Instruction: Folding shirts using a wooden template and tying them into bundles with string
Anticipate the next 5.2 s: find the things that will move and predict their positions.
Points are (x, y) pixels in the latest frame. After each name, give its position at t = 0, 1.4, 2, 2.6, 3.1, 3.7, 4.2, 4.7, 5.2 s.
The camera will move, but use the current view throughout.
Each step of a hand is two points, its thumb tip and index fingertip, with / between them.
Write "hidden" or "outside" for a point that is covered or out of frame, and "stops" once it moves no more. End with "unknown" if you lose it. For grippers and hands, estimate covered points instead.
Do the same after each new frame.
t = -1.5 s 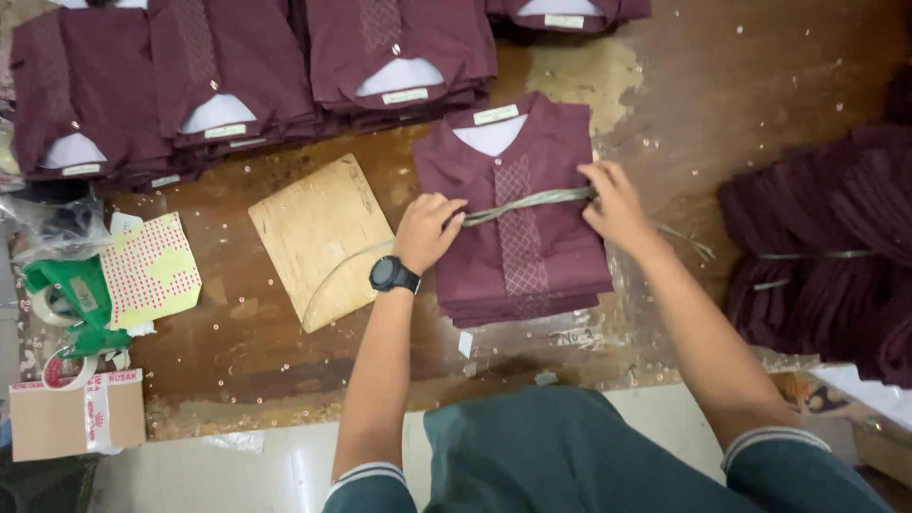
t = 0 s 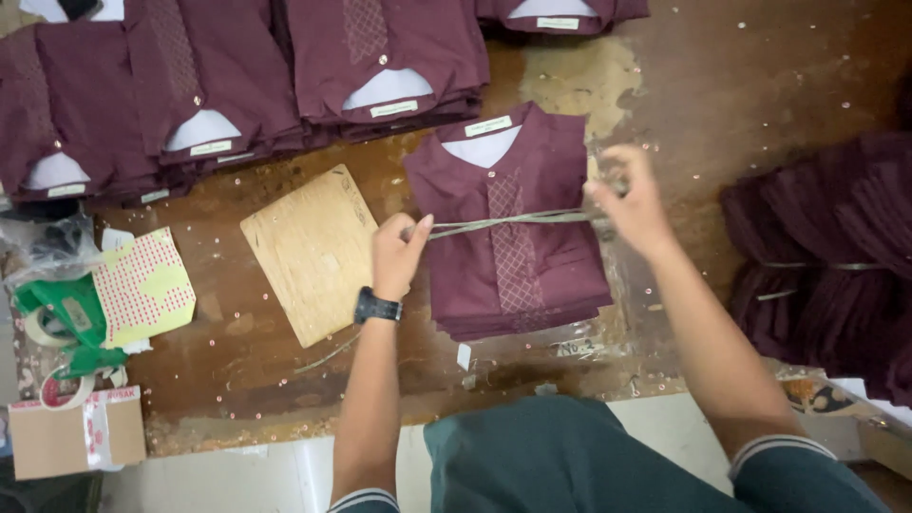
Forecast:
stack of folded maroon shirts: (507, 224) (507, 224) (502, 232) (508, 235) (529, 315) (515, 307) (502, 308) (494, 311) (453, 299)
grey-green string: (507, 219) (500, 226) (489, 231) (520, 226) (538, 320) (524, 321) (508, 298) (499, 306) (444, 287)
left hand: (430, 217)/(415, 241) (403, 241)/(393, 257) (404, 306)/(397, 325) (506, 345)/(505, 354) (426, 328)/(425, 328) (439, 349)/(432, 341) (467, 408)/(469, 389) (441, 439)/(452, 408) (468, 403)/(462, 377)
right hand: (588, 185)/(606, 153) (579, 225)/(585, 227) (607, 160)/(614, 162) (504, 141)/(516, 143) (609, 270)/(601, 278) (610, 253)/(580, 266) (551, 224)/(540, 212) (564, 256)/(552, 254) (449, 273)/(439, 264)

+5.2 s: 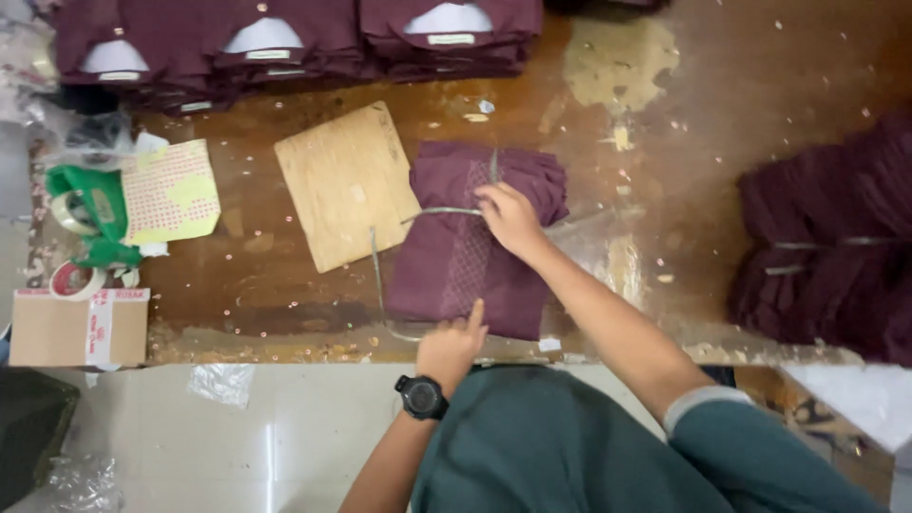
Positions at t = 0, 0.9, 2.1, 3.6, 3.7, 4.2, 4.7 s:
grey-green string: (477, 212) (459, 218) (468, 221) (466, 221) (467, 220) (471, 235) (472, 234)
left hand: (483, 328)/(482, 300) (447, 271)/(445, 290) (456, 274)/(455, 294) (461, 275)/(463, 282) (460, 273)/(462, 280) (459, 273)/(459, 288) (462, 273)/(455, 292)
right hand: (483, 202)/(475, 192) (394, 218)/(406, 207) (479, 328)/(463, 301) (485, 207)/(485, 198) (484, 226)/(479, 218) (481, 244)/(486, 235) (487, 246)/(477, 234)

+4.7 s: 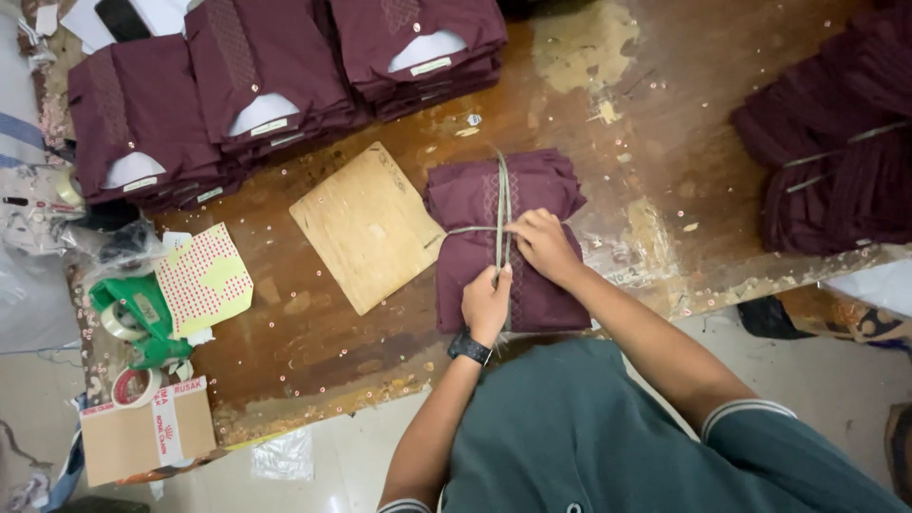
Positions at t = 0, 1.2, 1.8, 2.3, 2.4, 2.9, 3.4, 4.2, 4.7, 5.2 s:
left hand: (506, 267)/(503, 288) (508, 267)/(505, 286) (507, 268)/(507, 284) (503, 274)/(501, 289) (507, 274)/(501, 286) (505, 270)/(500, 281) (517, 291)/(506, 299) (522, 253)/(515, 250) (520, 245)/(516, 243) (498, 225)/(507, 227)
right hand: (519, 238)/(507, 230) (517, 236)/(516, 234) (520, 236)/(516, 235) (511, 286)/(494, 281) (507, 303)/(486, 297) (517, 227)/(499, 223) (503, 129)/(499, 118) (551, 184)/(542, 177) (513, 237)/(504, 227) (529, 251)/(522, 254)

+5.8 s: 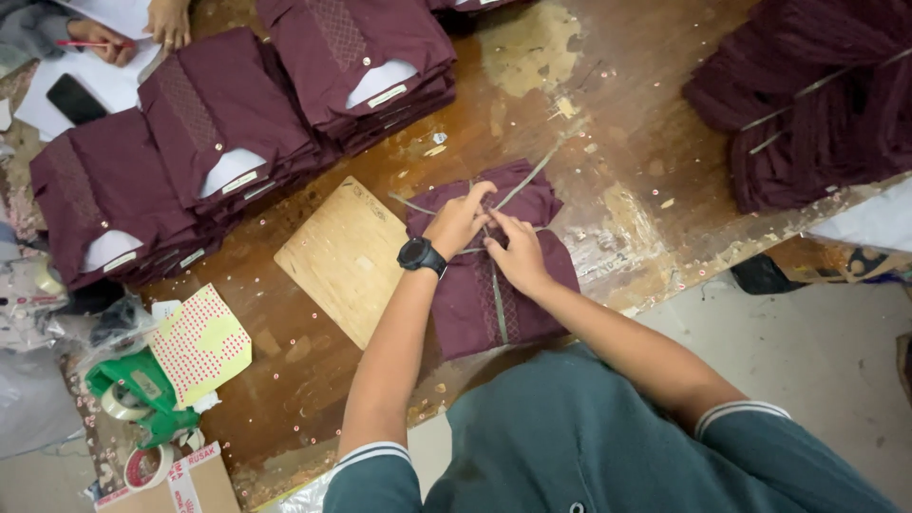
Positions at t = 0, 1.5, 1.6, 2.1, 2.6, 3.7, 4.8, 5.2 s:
grey-green string: (489, 238) (493, 247) (493, 248) (486, 246) (479, 258) (464, 260) (465, 265) (468, 269)
left hand: (488, 221)/(495, 189) (497, 200)/(498, 195) (494, 196)/(494, 194) (481, 187)/(473, 192) (465, 249)/(460, 254) (458, 262)/(465, 264) (460, 268)/(456, 277) (466, 274)/(462, 276)
right hand: (488, 242)/(489, 211) (510, 261)/(507, 271) (510, 277)/(508, 284) (526, 319)/(517, 314) (520, 324)/(508, 319) (474, 261)/(461, 248) (469, 269)/(463, 266) (468, 275)/(480, 270)

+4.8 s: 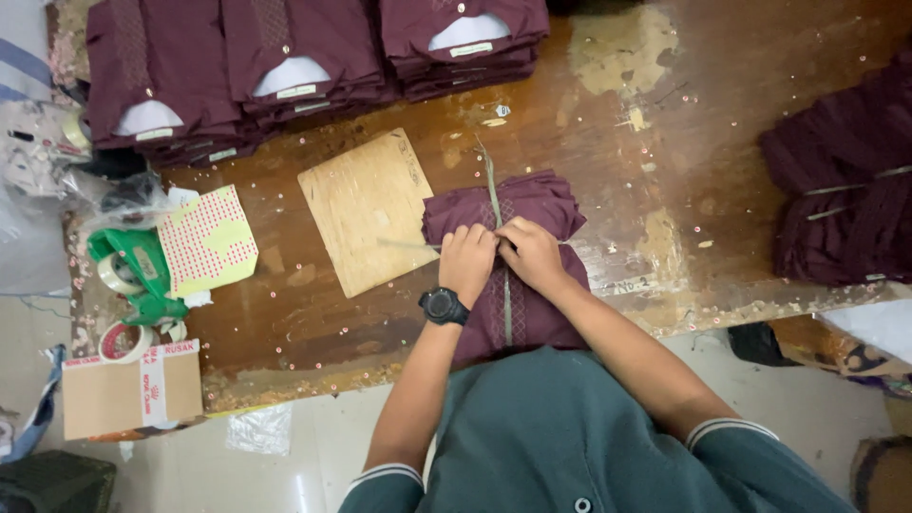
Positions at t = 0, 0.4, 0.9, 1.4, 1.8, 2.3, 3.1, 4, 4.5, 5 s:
left hand: (495, 238)/(487, 246) (499, 245)/(494, 246) (500, 244)/(497, 244) (486, 238)/(481, 239) (487, 240)/(481, 241) (486, 237)/(477, 240) (494, 240)/(493, 251) (512, 235)/(509, 226) (533, 261)/(514, 241) (511, 243)/(511, 230)
right hand: (501, 242)/(497, 237) (499, 248)/(512, 247) (514, 248)/(511, 247) (537, 258)/(539, 260) (529, 258)/(529, 258) (532, 260)/(539, 268) (534, 259)/(535, 258) (532, 248)/(526, 246) (516, 218)/(514, 219) (528, 218)/(523, 219)

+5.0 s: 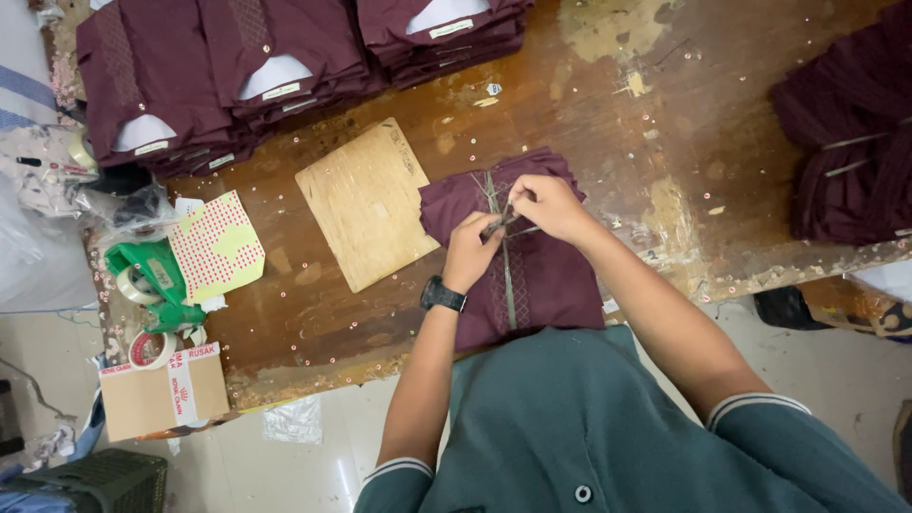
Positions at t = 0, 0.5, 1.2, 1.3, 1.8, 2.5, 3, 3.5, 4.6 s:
stack of folded maroon shirts: (509, 247) (509, 247) (509, 247) (509, 247) (509, 247) (509, 247) (509, 247) (509, 249) (503, 218)
left hand: (503, 229)/(503, 217) (494, 225)/(504, 217) (493, 229)/(504, 220) (493, 224)/(502, 222) (476, 223)/(500, 218) (455, 219)/(459, 210) (448, 223)/(454, 217) (432, 218)/(437, 230) (476, 196)/(469, 177)
right hand: (518, 203)/(512, 204) (517, 217)/(513, 216) (514, 254)/(511, 254) (513, 255)/(511, 257) (517, 256)/(514, 256) (535, 256)/(539, 258) (541, 252)/(544, 251) (554, 206)/(556, 221) (506, 194)/(511, 156)

